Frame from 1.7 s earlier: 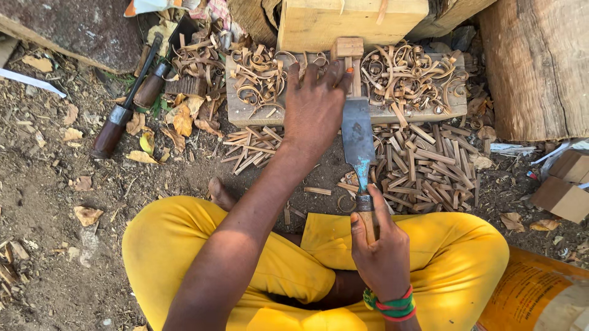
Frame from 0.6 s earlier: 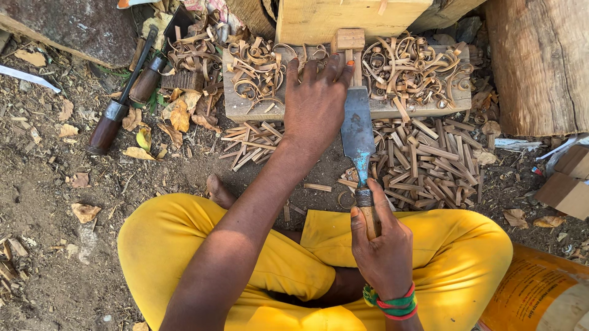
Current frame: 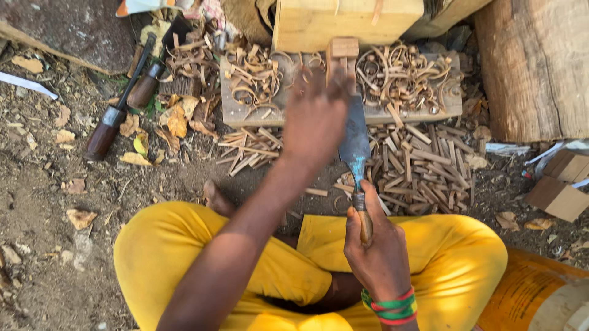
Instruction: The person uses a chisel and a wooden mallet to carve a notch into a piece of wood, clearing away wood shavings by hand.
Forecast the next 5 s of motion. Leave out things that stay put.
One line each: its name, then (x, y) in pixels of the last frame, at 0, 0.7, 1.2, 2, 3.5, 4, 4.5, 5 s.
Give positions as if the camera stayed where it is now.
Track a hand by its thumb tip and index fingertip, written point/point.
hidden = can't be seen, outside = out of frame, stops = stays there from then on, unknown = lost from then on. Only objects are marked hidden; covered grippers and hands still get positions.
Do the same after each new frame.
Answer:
wide flat chisel with blue neck and wooden handle: (357, 164) (346, 146) (349, 134) (379, 155) (362, 173) (356, 168) stops
left hand: (319, 107)/(351, 71) (349, 119)/(352, 93) (349, 131)/(356, 107) (318, 85)/(342, 67) (317, 103)/(350, 85) (328, 110)/(346, 63) (318, 110)/(343, 66) (342, 134)/(361, 102)
right hand: (351, 214)/(363, 181) (341, 182)/(353, 149) (343, 173)/(351, 144) (374, 186)/(382, 158) (352, 219)/(369, 190) (348, 218)/(363, 189) (345, 216)/(359, 186) (345, 224)/(355, 187)

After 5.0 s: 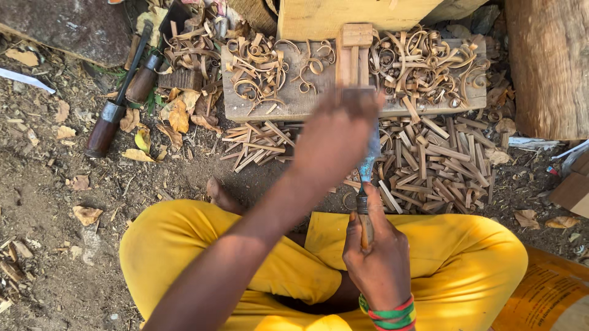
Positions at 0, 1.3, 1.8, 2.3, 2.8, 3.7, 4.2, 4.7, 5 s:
wide flat chisel with blue neck and wooden handle: (366, 164) (373, 169) (363, 163) (363, 163) (363, 162) (371, 125) (400, 133) (428, 150) (401, 161)
left hand: (353, 126)/(375, 92) (330, 93)/(358, 68) (330, 96)/(355, 71) (329, 99)/(353, 71) (331, 101)/(356, 68) (333, 91)/(342, 63) (349, 95)/(361, 75) (358, 102)/(367, 78) (336, 95)/(368, 69)
right hand: (355, 222)/(367, 183) (363, 220)/(379, 189) (353, 214)/(369, 183) (354, 215)/(368, 184) (352, 215)/(367, 177) (354, 176)/(371, 146) (390, 184)/(403, 156) (407, 199)/(431, 176) (385, 212)/(405, 189)

